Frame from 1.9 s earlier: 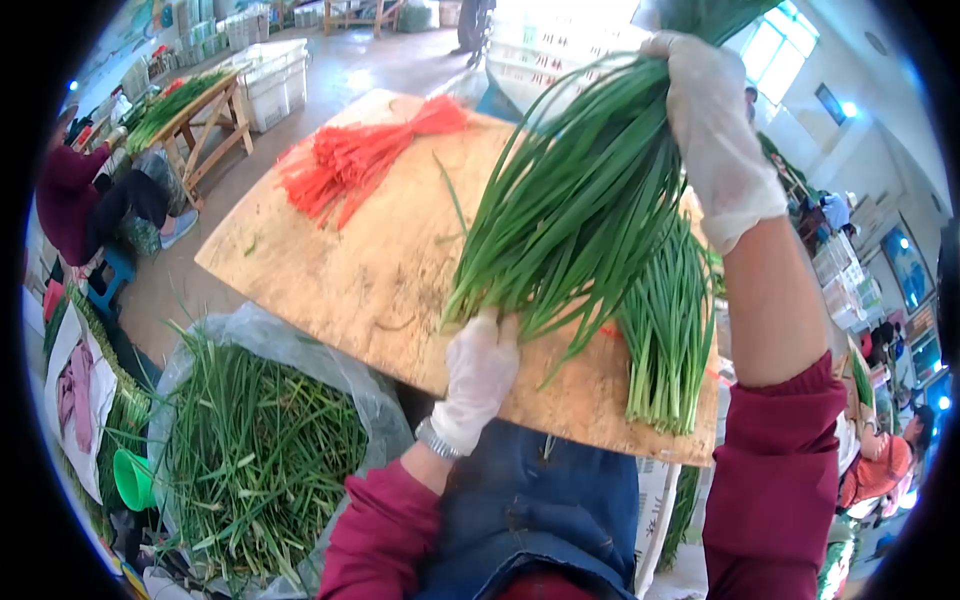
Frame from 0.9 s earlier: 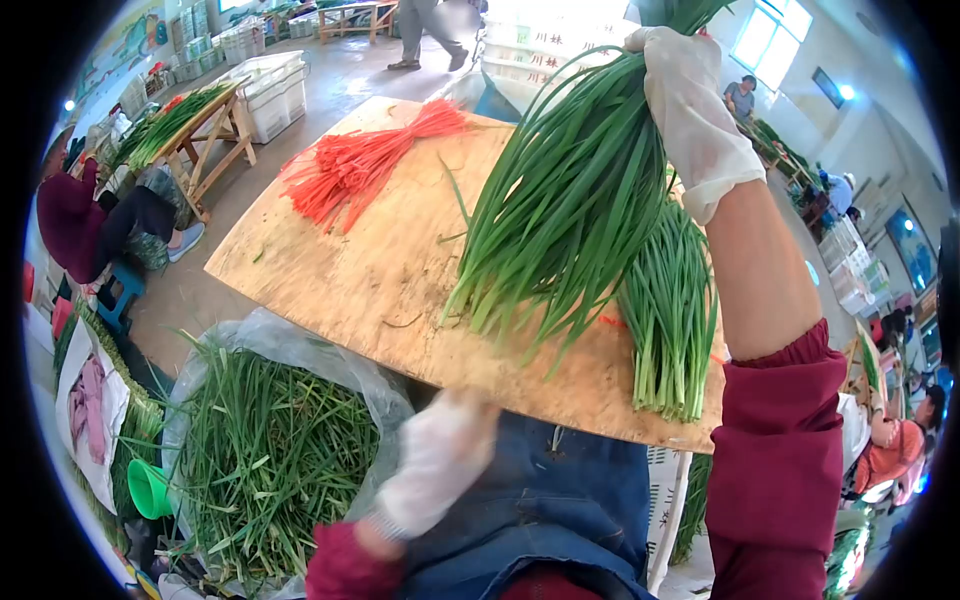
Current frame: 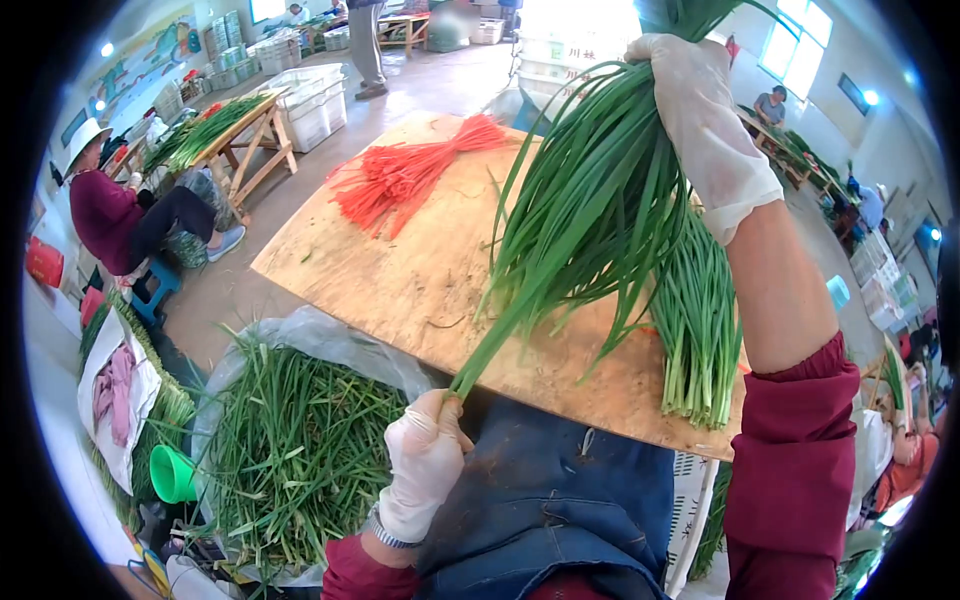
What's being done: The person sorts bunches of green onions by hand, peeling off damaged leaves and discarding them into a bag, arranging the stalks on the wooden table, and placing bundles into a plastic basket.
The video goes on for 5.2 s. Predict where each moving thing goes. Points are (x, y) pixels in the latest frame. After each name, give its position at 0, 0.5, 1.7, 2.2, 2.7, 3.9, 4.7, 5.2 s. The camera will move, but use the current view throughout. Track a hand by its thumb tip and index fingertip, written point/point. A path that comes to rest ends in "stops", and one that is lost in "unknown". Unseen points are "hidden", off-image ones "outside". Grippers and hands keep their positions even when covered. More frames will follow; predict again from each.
large bunch of green onions: (597, 187) (607, 182) (494, 232) (534, 314) (552, 311) (502, 294) stops
small bunch of peeled green onions: hidden hidden hidden hidden (360, 397) (396, 384) (274, 405) (613, 353)
left hand: (455, 398)/(460, 406) (349, 445)/(359, 447) (301, 424)/(283, 367) (327, 482)/(329, 472) (305, 480)/(318, 478) (282, 507)/(267, 490) (356, 515)/(367, 508) (564, 442)/(552, 435)
right hand: (634, 54)/(650, 63) (642, 53)/(642, 53) outside (625, 186)/(626, 181) (628, 173)/(619, 183) (378, 433)/(376, 429) (351, 484)/(351, 459) (606, 392)/(608, 388)

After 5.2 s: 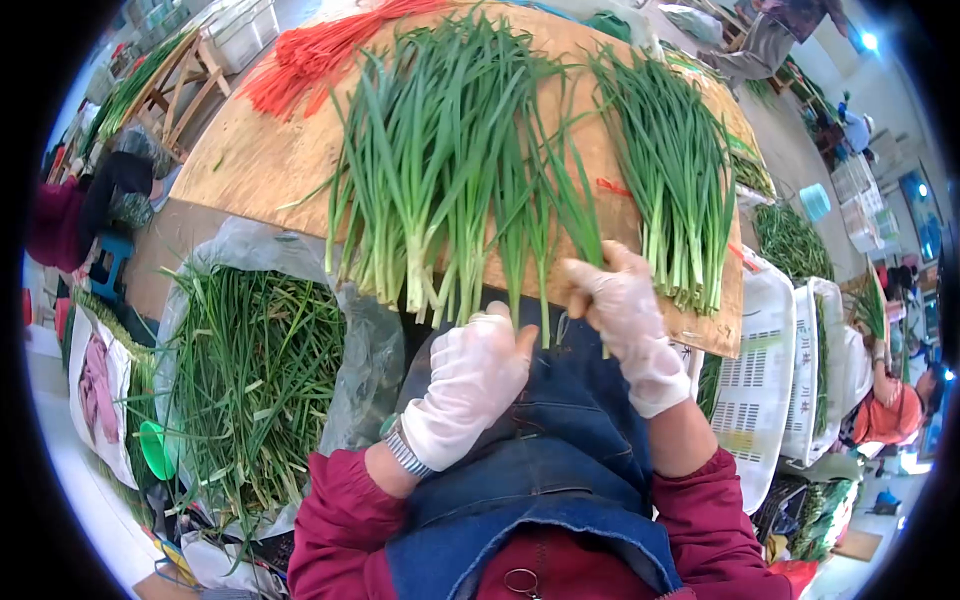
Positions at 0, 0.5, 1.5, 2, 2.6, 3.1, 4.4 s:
small bunch of peeled green onions: (573, 210) (554, 227) (554, 221) (532, 202) (523, 220) (530, 223) (518, 224)
left hand: (517, 330)/(502, 320) (520, 322)/(524, 328) (450, 274)/(434, 266) (477, 277)/(466, 265) (206, 465)/(202, 450) (436, 300)/(432, 302) (381, 374)/(364, 361)
right hand: (567, 260)/(570, 257) (540, 300)/(541, 300) (547, 278)/(542, 288) (496, 257)/(507, 262) (494, 280)/(478, 296) (492, 276)/(487, 280) (510, 278)/(490, 275)

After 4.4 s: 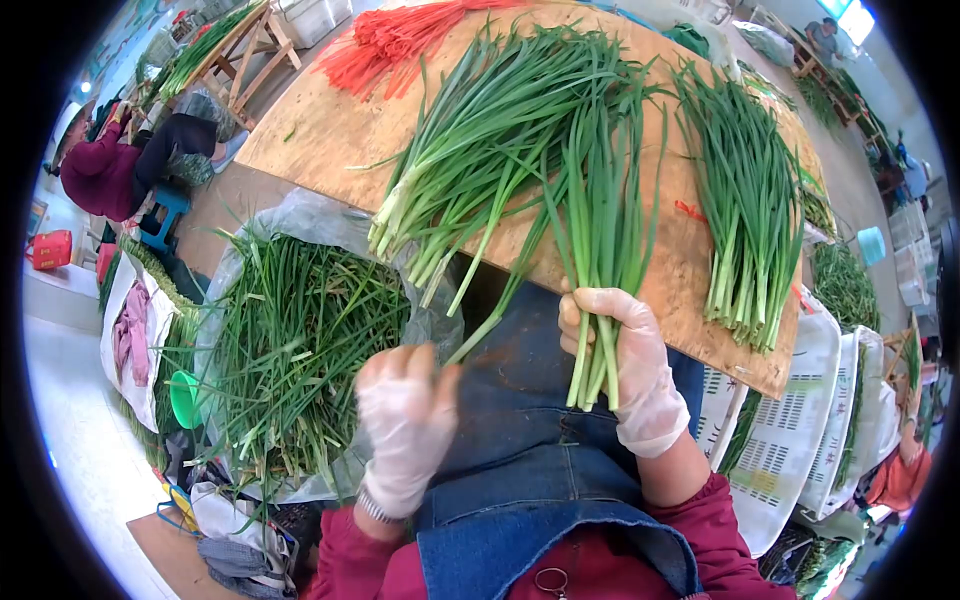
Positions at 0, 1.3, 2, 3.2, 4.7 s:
small bunch of peeled green onions: (603, 240) (583, 232) (566, 173) (509, 127) (533, 142)
left hand: (442, 368)/(428, 353) (526, 360)/(518, 330) (377, 192)/(389, 193) (422, 240)/(410, 226) (227, 437)/(219, 433)
right hand: (589, 292)/(569, 287) (551, 300)/(543, 294) (522, 232)/(519, 237) (456, 201)/(468, 200) (492, 198)/(476, 207)

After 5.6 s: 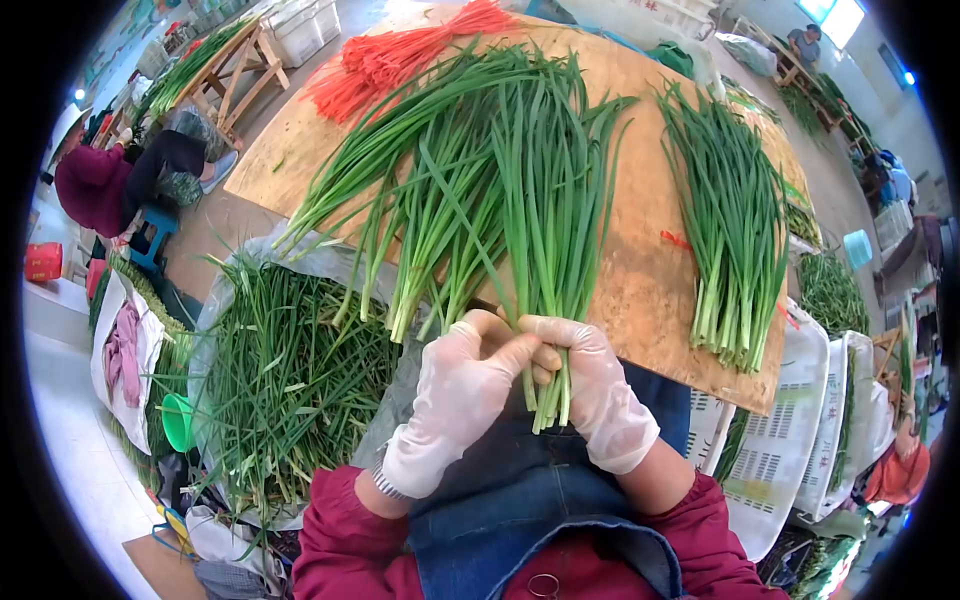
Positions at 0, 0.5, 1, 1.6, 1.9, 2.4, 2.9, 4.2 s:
small bunch of peeled green onions: (555, 232) (582, 228) (565, 220) (545, 211) (559, 225) (579, 232) (567, 231) (546, 226)
left hand: (527, 340)/(517, 347) (374, 409)/(382, 419) (449, 324)/(438, 329) (413, 367)/(418, 378) (271, 430)/(269, 430) (476, 356)/(474, 338) (434, 316)/(420, 318) (387, 354)/(382, 352)
right hand: (531, 313)/(517, 323) (554, 300)/(542, 312) (532, 294)/(526, 298) (503, 288)/(510, 294) (534, 299)/(526, 304) (561, 300)/(548, 298) (547, 306)/(537, 305) (524, 285)/(505, 295)

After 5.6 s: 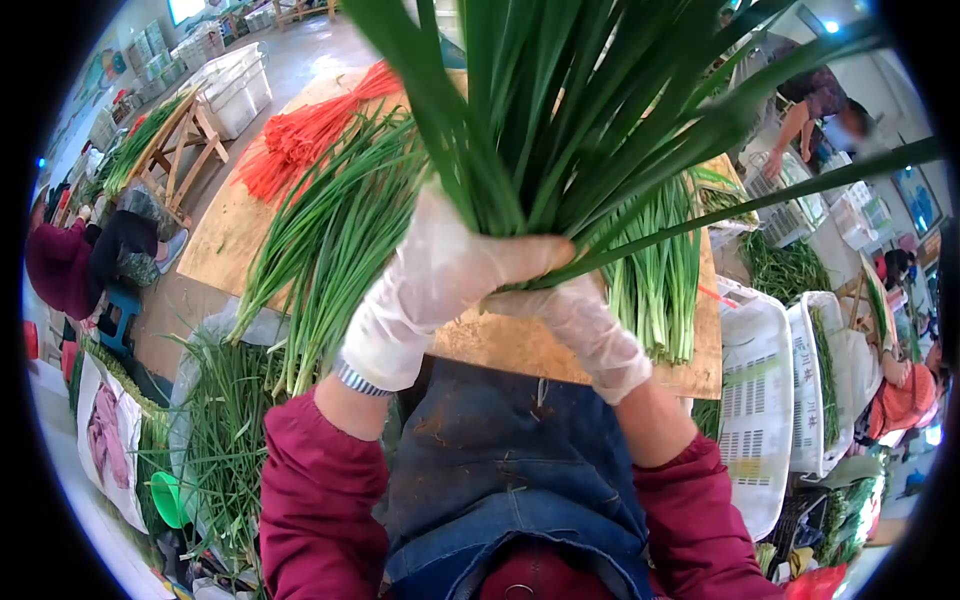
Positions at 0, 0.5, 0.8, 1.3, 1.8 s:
small bunch of peeled green onions: (547, 172) (659, 152) (666, 225) (651, 234) (540, 222)
left hand: (558, 243)/(555, 197) (667, 125)/(673, 134) (684, 202)/(674, 204) (474, 361)/(478, 343) (289, 391)/(276, 375)
right hand: (488, 305)/(489, 259) (638, 254)/(621, 232) (677, 271)/(662, 274) (683, 279)/(672, 285) (470, 350)/(466, 349)

